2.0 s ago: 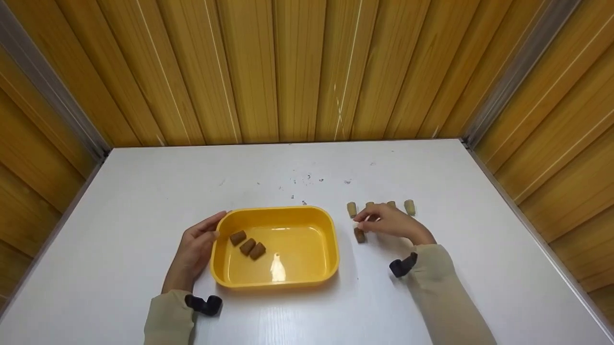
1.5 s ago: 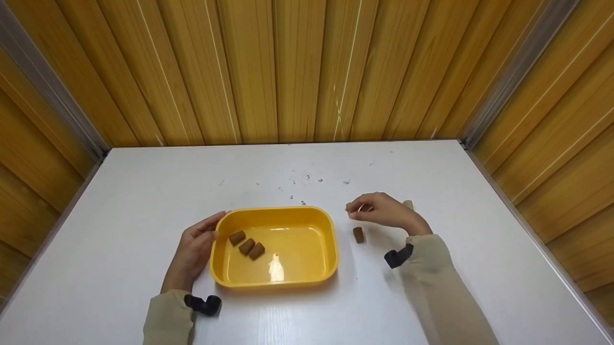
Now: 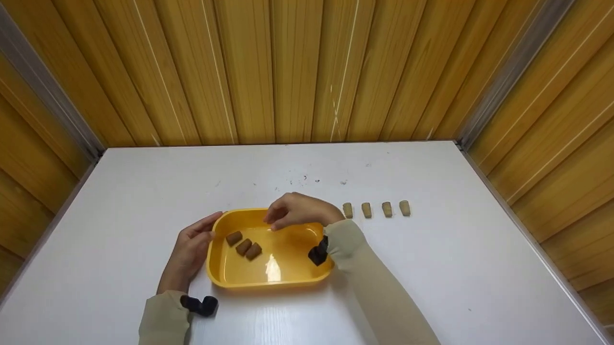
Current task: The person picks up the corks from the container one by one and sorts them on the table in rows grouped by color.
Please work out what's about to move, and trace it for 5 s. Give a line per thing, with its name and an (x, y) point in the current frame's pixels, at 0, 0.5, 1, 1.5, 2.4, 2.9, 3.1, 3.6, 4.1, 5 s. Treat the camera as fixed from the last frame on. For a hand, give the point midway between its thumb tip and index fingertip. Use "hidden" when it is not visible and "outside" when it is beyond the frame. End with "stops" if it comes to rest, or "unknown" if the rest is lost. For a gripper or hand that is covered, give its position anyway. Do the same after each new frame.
dark brown cork: (253, 251) (253, 251) (252, 251) (254, 252) (263, 247) (271, 239) (273, 235) (285, 226) (295, 221) (322, 212)
right hand: (274, 229) (263, 241) (262, 250) (265, 255) (270, 247) (276, 239) (279, 235) (290, 225) (302, 220) (327, 211)

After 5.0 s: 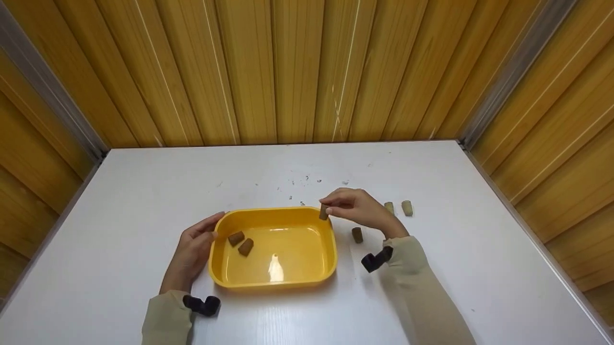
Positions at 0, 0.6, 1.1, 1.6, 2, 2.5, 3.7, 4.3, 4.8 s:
dark brown cork: (323, 212) (342, 215) (356, 219) (368, 226) (375, 229) stops
right hand: (329, 211) (347, 215) (362, 218) (372, 225) (379, 226) (382, 228) (380, 230) (381, 228) (384, 225)

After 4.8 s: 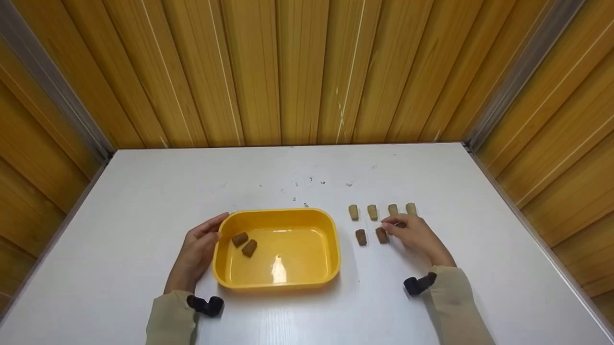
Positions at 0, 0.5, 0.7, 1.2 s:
right hand: (387, 227) (383, 219) (377, 217) (352, 210)

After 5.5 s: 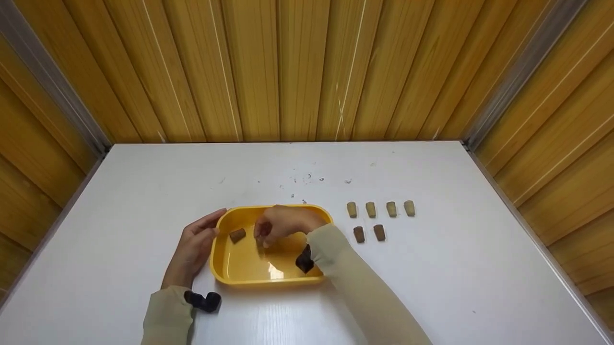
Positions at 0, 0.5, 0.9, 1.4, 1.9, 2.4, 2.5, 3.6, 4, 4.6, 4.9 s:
dark brown cork: (260, 241) (267, 233) (276, 227) (293, 222) (314, 215) (338, 209) (344, 210) (385, 217) (395, 221) (400, 229) (399, 230)
right hand: (267, 247) (272, 239) (280, 233) (297, 228) (318, 220) (342, 215) (348, 214) (391, 217) (401, 222) (404, 229) (404, 230)

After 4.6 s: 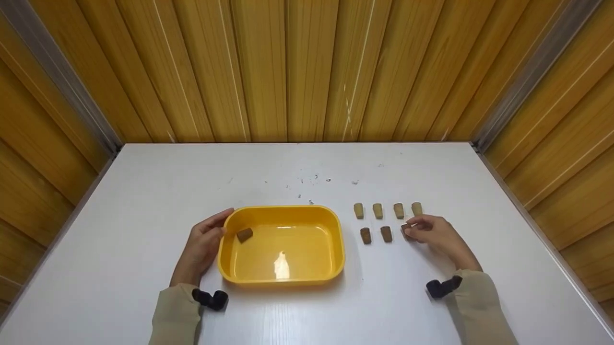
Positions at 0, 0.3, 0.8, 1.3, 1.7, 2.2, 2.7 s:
right hand: (411, 231) (411, 232) (411, 231) (410, 229) (411, 224) (406, 214) (385, 201)

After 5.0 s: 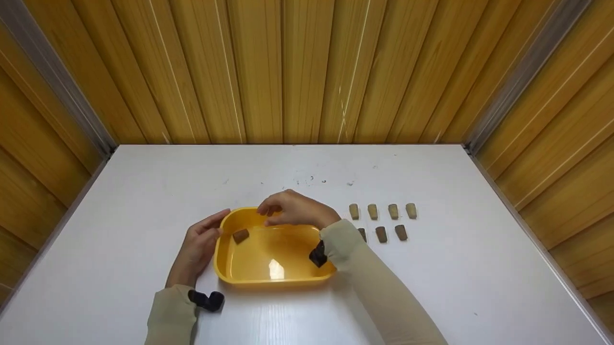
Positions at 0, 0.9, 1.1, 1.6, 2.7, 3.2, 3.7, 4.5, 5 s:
dark brown cork: (241, 236) (241, 236) (241, 236) (243, 239) (253, 248) (257, 236) (265, 228) (289, 212) (306, 207)
right hand: (267, 222) (247, 241) (245, 244) (246, 248) (260, 254) (263, 244) (269, 233) (292, 218) (309, 213)

